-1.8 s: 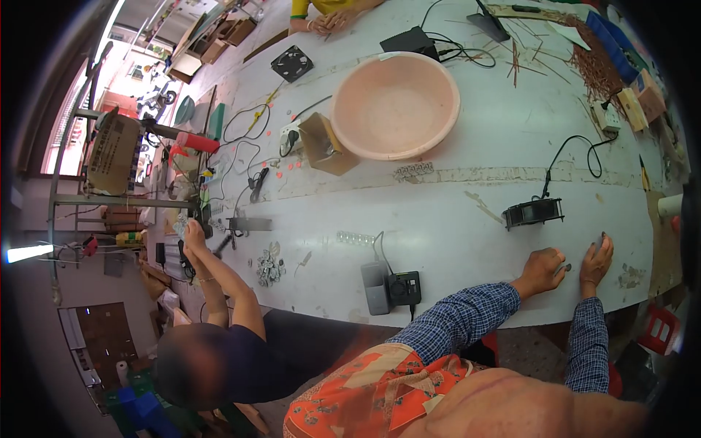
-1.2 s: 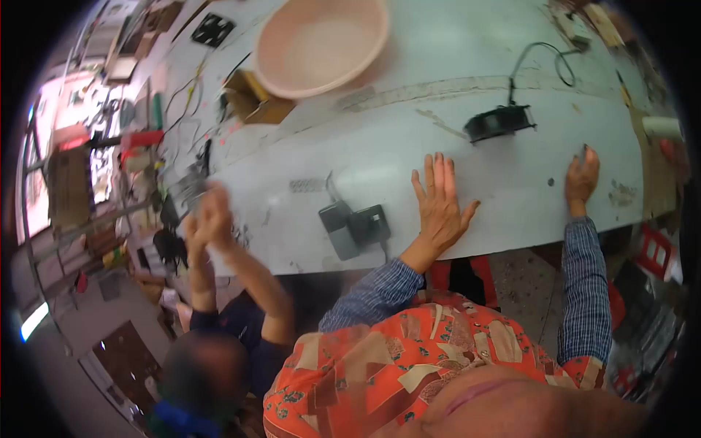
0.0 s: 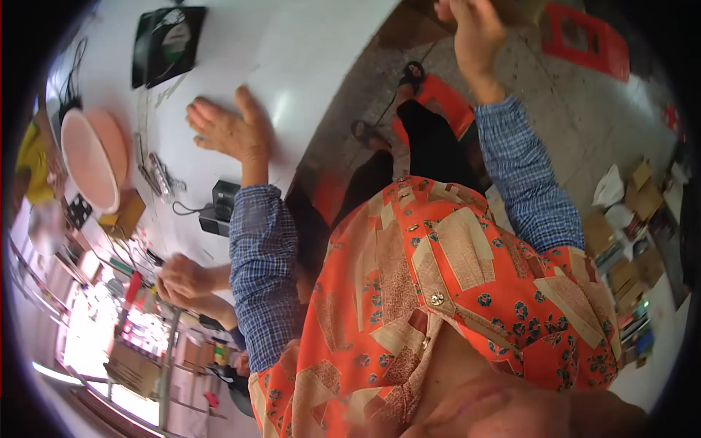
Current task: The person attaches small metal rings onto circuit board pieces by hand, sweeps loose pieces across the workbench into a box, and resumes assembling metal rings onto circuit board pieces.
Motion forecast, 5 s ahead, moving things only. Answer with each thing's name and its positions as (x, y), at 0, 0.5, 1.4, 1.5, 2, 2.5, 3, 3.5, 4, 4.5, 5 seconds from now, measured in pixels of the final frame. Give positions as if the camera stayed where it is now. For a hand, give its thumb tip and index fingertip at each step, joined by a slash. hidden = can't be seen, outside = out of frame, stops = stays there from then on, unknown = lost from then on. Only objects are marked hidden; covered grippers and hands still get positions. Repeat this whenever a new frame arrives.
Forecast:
red plastic stool with dark cushion: (447, 109) (459, 139) (480, 139) (481, 135) (482, 129) (450, 93) stops
left hand: (247, 88)/(196, 101) (244, 85)/(197, 99) (253, 85)/(227, 69) (254, 83)/(230, 66) (292, 109)/(227, 71) (229, 135)/(175, 123) (254, 132)/(191, 109) (259, 129)/(202, 110) (252, 125)/(207, 99) (260, 122)/(217, 94) (262, 121)/(215, 93)
right hand: (450, 3)/outside (473, 133)/(486, 129) (492, 137)/(503, 134) (494, 137)/(503, 134) (499, 135)/(506, 133) (357, 91)/(360, 90) (338, 75)/(332, 73) (327, 86)/(328, 87) (357, 94)/(352, 92) (487, 36)/(477, 20) outside

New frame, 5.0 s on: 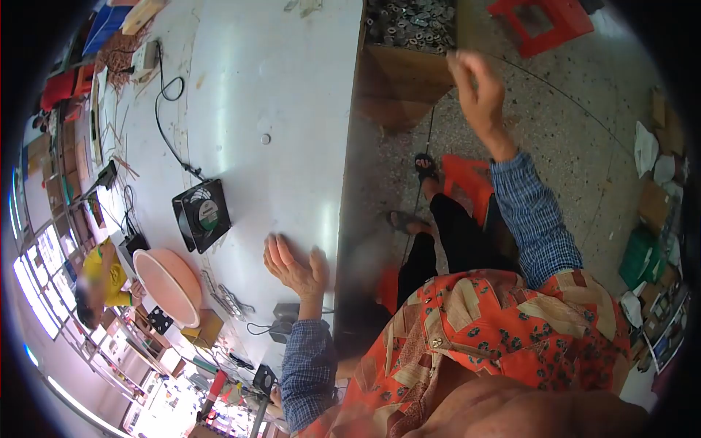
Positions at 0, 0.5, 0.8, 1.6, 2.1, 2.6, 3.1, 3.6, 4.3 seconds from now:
small coin cell battery: (265, 139) (265, 139) (265, 139) (265, 139) (265, 139) (265, 139) (265, 139) (265, 139) (234, 157)
circuit board strip with shiny rings: hidden hidden hidden hidden (228, 328) (228, 328) (228, 328) (228, 328) (218, 307)
left hand: (314, 247)/(279, 236) (312, 247)/(279, 235) (313, 245)/(278, 233) (310, 300)/(284, 285) (313, 294)/(278, 280) (302, 294)/(273, 288) (306, 298)/(276, 294) (274, 279)/(243, 287) (220, 294)/(213, 309)
right hand: (453, 68)/(453, 58) (479, 215)/(472, 203) unknown

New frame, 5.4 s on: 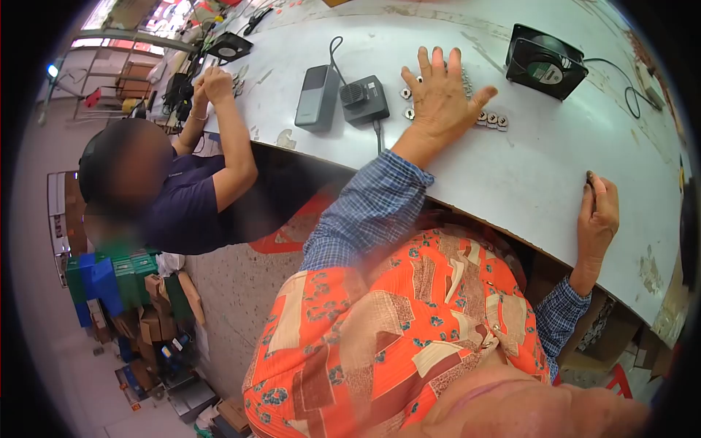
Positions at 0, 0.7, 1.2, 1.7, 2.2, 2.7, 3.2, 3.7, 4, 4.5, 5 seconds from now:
small coin cell battery: (589, 178) hidden hidden hidden (558, 129) (565, 141) (565, 146) (552, 135) (557, 135) hidden hidden
grey circuit board strip: (467, 85) (474, 96) (484, 108) (500, 134) (542, 124) (544, 138) (543, 135) (527, 99) (534, 109) (537, 112) (540, 147)
circuit board strip with metal rings: (490, 119) (486, 149) stops
circuit board strip with shiny rings: (410, 112) hidden hidden (451, 104) stops
circuit board strip with dull rings: (410, 90) (451, 74) (465, 83) (480, 94) stops
grey circuit board strip: hidden (442, 85) (441, 98) (439, 115) stops
left hand: (491, 93)/(453, 52) (460, 95)/(443, 58) (485, 89)/(489, 83) (497, 140)/(503, 116) (538, 132)/(535, 125) (540, 141)/(539, 138) (536, 138)/(541, 133) (527, 99)/(523, 88) (533, 102)/(525, 96) (537, 108)/(536, 99) (540, 152)/(536, 149)
right hand: (592, 184)/(594, 172) (593, 195)/(598, 189) (596, 200)/(601, 199) (594, 212)/(601, 208) (564, 131)/(561, 135) (568, 138)/(568, 148) (568, 141)/(566, 152) (558, 138)/(555, 139) (562, 135)/(561, 138) (563, 129)/(556, 133) (551, 155)/(551, 158)

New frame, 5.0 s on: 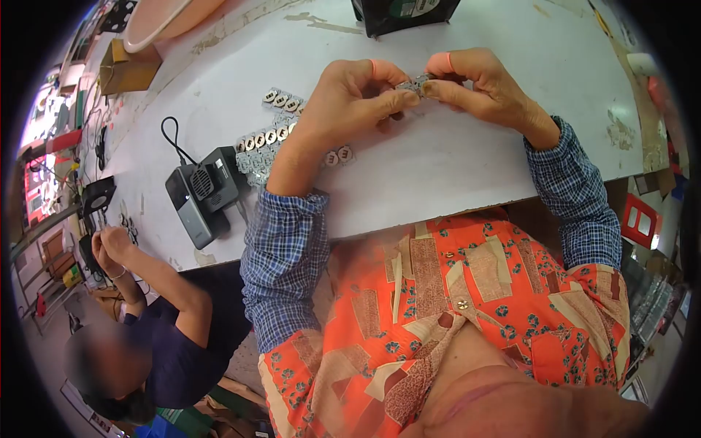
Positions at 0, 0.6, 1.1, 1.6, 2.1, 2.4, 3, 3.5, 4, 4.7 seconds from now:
grey circuit board strip: (410, 88) (408, 76) (417, 67) (417, 69) (419, 72) (423, 71) (419, 81) (420, 81) (421, 68) (423, 70)
small circuit board piece with ring: hidden (436, 66) (440, 62) (436, 70) (438, 71) (444, 78) (466, 102) stops
left hand: (412, 97)/(407, 92) (406, 72)/(411, 77) (413, 80)/(413, 64) (410, 78)/(412, 66) (413, 81)/(412, 69) (416, 84)/(420, 70) (420, 88)/(422, 78) (421, 80)/(423, 77) (414, 76)/(416, 60) (410, 77)/(410, 65)
right hand: (427, 88)/(431, 89) (442, 59)/(439, 84) (444, 55)/(447, 79) (440, 65)/(442, 87) (443, 66)/(447, 87) (443, 71)/(451, 87) (451, 74)/(450, 86) (447, 70)/(449, 95) (443, 61)/(448, 85) (439, 82)/(449, 85)

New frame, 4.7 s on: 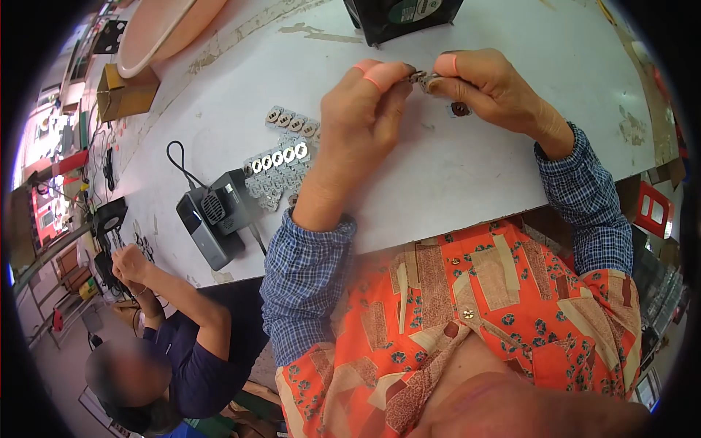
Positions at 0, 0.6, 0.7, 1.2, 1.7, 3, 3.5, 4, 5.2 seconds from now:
grey circuit board strip: (415, 78) (422, 93) (414, 81) (410, 91) (402, 81) (417, 82) (422, 92) (409, 79) (424, 86)
small circuit board piece: (430, 82) (442, 110) stops
small circuit board piece: hidden hidden hidden hidden (430, 74) (415, 131) stops
left hand: (402, 86)/(401, 73) (407, 93)/(411, 83) (405, 86)/(407, 75) (414, 91)/(410, 80) (407, 85)/(404, 70) (411, 86)/(406, 66) (409, 91)/(407, 71) (407, 85)/(399, 73) (420, 88)/(415, 70)
right hand: (433, 88)/(444, 89) (440, 75)/(452, 83) (439, 76)/(446, 83) (435, 96)/(440, 102) (438, 66)/(444, 90) (439, 80)/(438, 85) (439, 83)/(443, 101) (432, 72)/(435, 93) (434, 81)/(436, 94)

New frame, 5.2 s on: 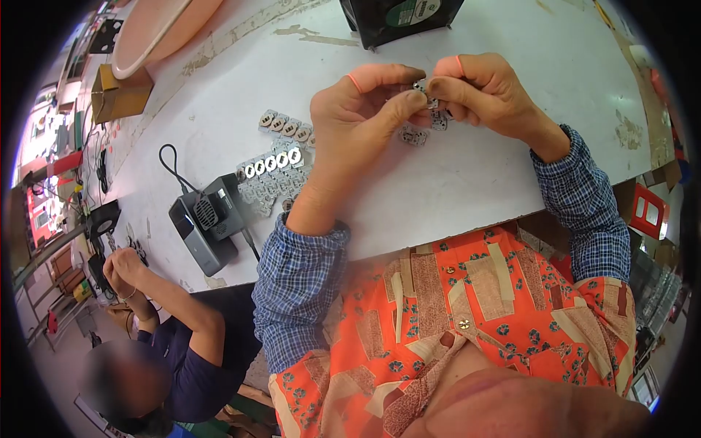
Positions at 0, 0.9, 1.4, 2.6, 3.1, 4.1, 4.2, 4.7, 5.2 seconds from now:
small coin cell battery: hidden hidden hidden hidden hidden (480, 82) (478, 84) (500, 82) (496, 90)
circuit board strip with metal rings: (291, 206) (291, 206) (291, 206) (291, 206) (291, 206) (374, 163) (390, 184) (416, 160) (398, 170)
circuit board strip with shiny rings: (271, 163) (271, 163) (271, 163) (282, 183) (290, 134) (288, 162) stops
circuit board strip with dull rings: (287, 127) (287, 127) (287, 127) (331, 142) (347, 96) (356, 93) stops
left hand: (418, 94)/(414, 76) (423, 102)/(410, 75) (421, 101)/(410, 78) (399, 224)/(339, 160) (394, 163)/(352, 101) (392, 164)/(361, 162) (407, 184)/(358, 174) (404, 177)/(416, 158) (375, 147)/(370, 140)
right hand: (433, 87)/(434, 101) (436, 70)/(443, 101) (432, 69)/(442, 97) (465, 126)/(480, 128) (456, 123)/(472, 125) (478, 83)/(498, 83) (477, 87)/(496, 87) (498, 87)/(521, 93) (492, 105)/(499, 104)

